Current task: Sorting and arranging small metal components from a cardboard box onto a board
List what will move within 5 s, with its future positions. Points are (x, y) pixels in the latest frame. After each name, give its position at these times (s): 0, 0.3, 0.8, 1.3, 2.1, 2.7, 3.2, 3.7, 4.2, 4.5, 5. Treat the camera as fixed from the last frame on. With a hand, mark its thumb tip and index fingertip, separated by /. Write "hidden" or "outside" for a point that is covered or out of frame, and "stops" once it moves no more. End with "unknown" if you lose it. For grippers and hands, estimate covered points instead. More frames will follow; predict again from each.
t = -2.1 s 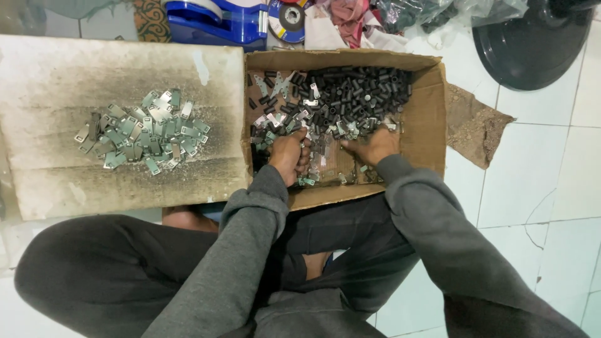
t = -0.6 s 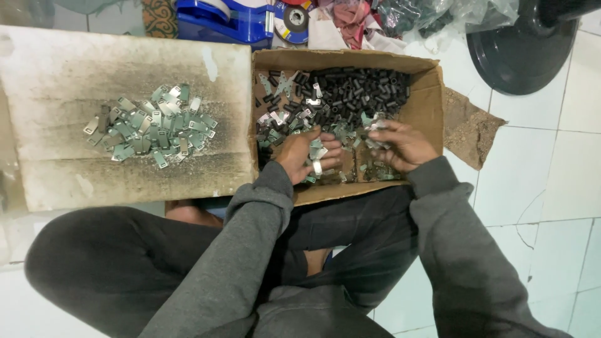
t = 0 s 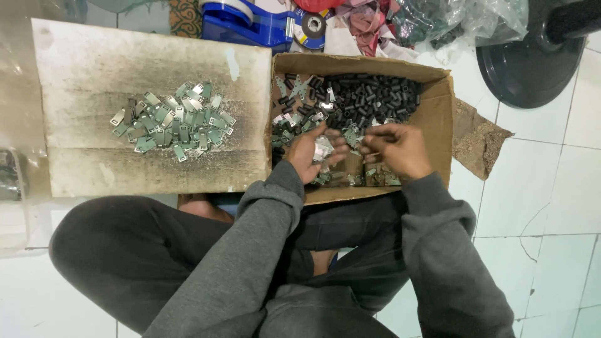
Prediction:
handful of flat metal clips: (323, 148) (311, 150) (311, 152) (321, 151) (330, 149) (178, 123) hidden hidden hidden hidden hidden
left hand: (323, 124)/(339, 133) (303, 127)/(317, 133) (302, 126)/(316, 134) (314, 127)/(330, 132) (307, 119)/(322, 115) (101, 121)/(142, 85) outside/(115, 58) (151, 166)/(124, 92) (154, 142)/(151, 93) (150, 118)/(139, 75) (348, 192)/(347, 180)
right hand: (366, 141)/(365, 134) (355, 145)/(361, 146) (349, 131)/(360, 136) (354, 143)/(356, 141) (355, 138)/(337, 132) (220, 94)/(198, 84) (238, 100)/(204, 79) (163, 165)/(174, 83) (164, 140)/(153, 104) (239, 133)/(242, 100) (403, 143)/(408, 145)

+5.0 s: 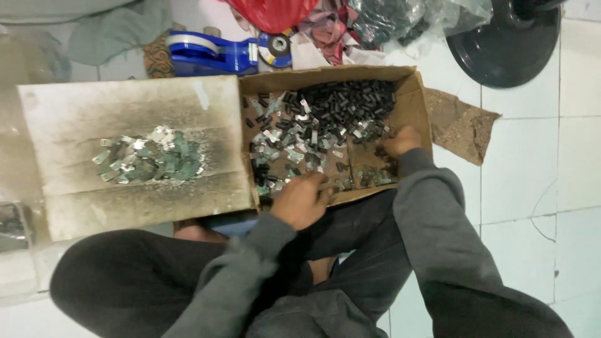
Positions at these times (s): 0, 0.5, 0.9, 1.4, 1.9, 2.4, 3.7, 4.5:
handful of flat metal clips: hidden hidden hidden hidden (323, 164) (324, 168) (306, 174) (304, 173)
left hand: (328, 196)/(328, 184) (340, 185)/(332, 174) (343, 185)/(334, 179) (339, 185)/(333, 178) (305, 138)/(331, 134) (300, 137)/(333, 138) (304, 152)/(310, 162) (293, 156)/(304, 163)
right hand: (385, 138)/(391, 140) (352, 126)/(374, 122) (350, 127)/(364, 130) (357, 135)/(362, 131) (322, 172)/(323, 151) (339, 151)/(341, 142) (341, 139)/(353, 122) (342, 154)/(342, 151)

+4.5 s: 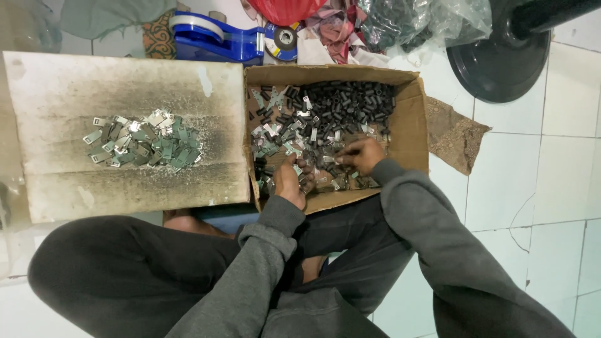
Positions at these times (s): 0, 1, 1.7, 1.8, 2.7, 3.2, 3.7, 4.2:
handful of flat metal clips: (300, 174) (283, 172) (253, 120) (255, 119) (242, 118) stops
left hand: (291, 156)/(302, 164) (282, 148)/(285, 164) (253, 92)/(260, 111) (257, 87)/(265, 110) (243, 93)/(250, 111) stops
right hand: (339, 158)/(340, 155) (341, 164)/(340, 156) (288, 161)/(284, 143) (271, 155)/(270, 122) (278, 128)/(276, 124) (262, 113)/(261, 99) (279, 128)/(280, 124) (295, 99)/(297, 96)

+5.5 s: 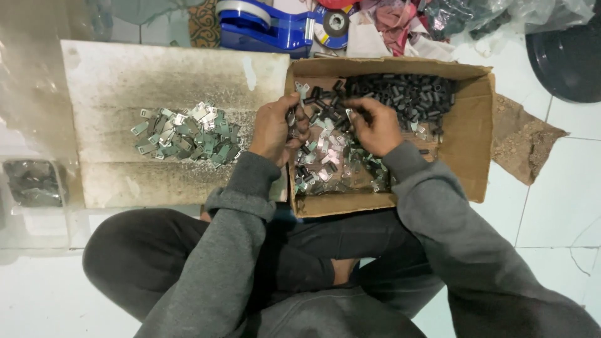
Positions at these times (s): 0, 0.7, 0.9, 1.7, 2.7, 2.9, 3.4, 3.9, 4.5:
handful of flat metal clips: (292, 120) (293, 120) (294, 119) (297, 121) (340, 158) (339, 155) (339, 163) (336, 174) (336, 188)
left hand: (296, 95)/(301, 116) (296, 94)/(301, 117) (298, 94)/(302, 117) (301, 94)/(305, 114) (332, 123)/(354, 127) (329, 122)/(355, 127) (295, 124)/(355, 139) (302, 130)/(361, 152) (301, 140)/(362, 162)
right hand: (356, 112)/(346, 103) (325, 169)/(321, 150) (316, 181)/(320, 143) (317, 193)/(311, 180) (367, 163)/(350, 141) (383, 160)/(363, 137) (356, 169)/(357, 158) (351, 181)/(353, 170) (351, 190)/(356, 187)

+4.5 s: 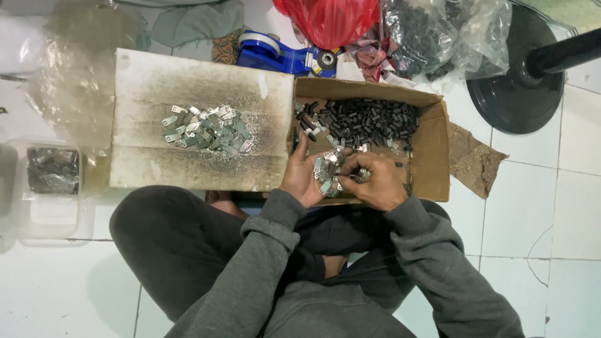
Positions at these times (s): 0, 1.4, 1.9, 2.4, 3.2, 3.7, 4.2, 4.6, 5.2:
pile of flat metal clips: (208, 130) (208, 130) (208, 130) (208, 130) (208, 130) (208, 130) (199, 134) (189, 133) (203, 130)
handful of flat metal clips: (328, 172) (312, 185) (311, 184) (312, 172) (216, 119) hidden hidden hidden hidden
left hand: (300, 132)/(348, 151) (281, 140)/(330, 160) (279, 137)/(329, 161) (293, 137)/(327, 146) (186, 110)/(202, 94) (171, 86)/(207, 85) (185, 162)/(177, 95) (184, 156)/(177, 105) (323, 188)/(330, 172)
right hand: (339, 177)/(343, 173) (337, 169)/(331, 160) (332, 179)/(325, 174) (352, 163)/(360, 142) (235, 107)/(223, 97) (227, 129)/(240, 95) (195, 167)/(191, 101) (190, 142)/(186, 109) (356, 171)/(354, 166)

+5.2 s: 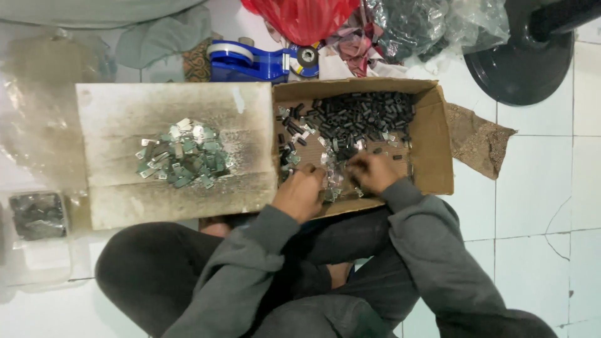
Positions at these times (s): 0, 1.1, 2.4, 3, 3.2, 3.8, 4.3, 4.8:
handful of flat metal clips: hidden hidden (303, 151) (301, 152) (300, 152) (302, 140) (316, 160) (315, 161)
left hand: (317, 195)/(324, 176) (308, 171)/(314, 158) (307, 150)/(311, 140) (307, 150)/(310, 140) (306, 150)/(310, 140) (322, 134)/(311, 136) (295, 137)/(326, 134) (290, 133)/(324, 136)
right hand: (352, 169)/(349, 164) (329, 194)/(331, 184) (301, 204)/(302, 193) (296, 206)/(300, 197) (296, 208)/(297, 194) (330, 185)/(325, 174) (337, 165)/(325, 153) (334, 156)/(328, 142)

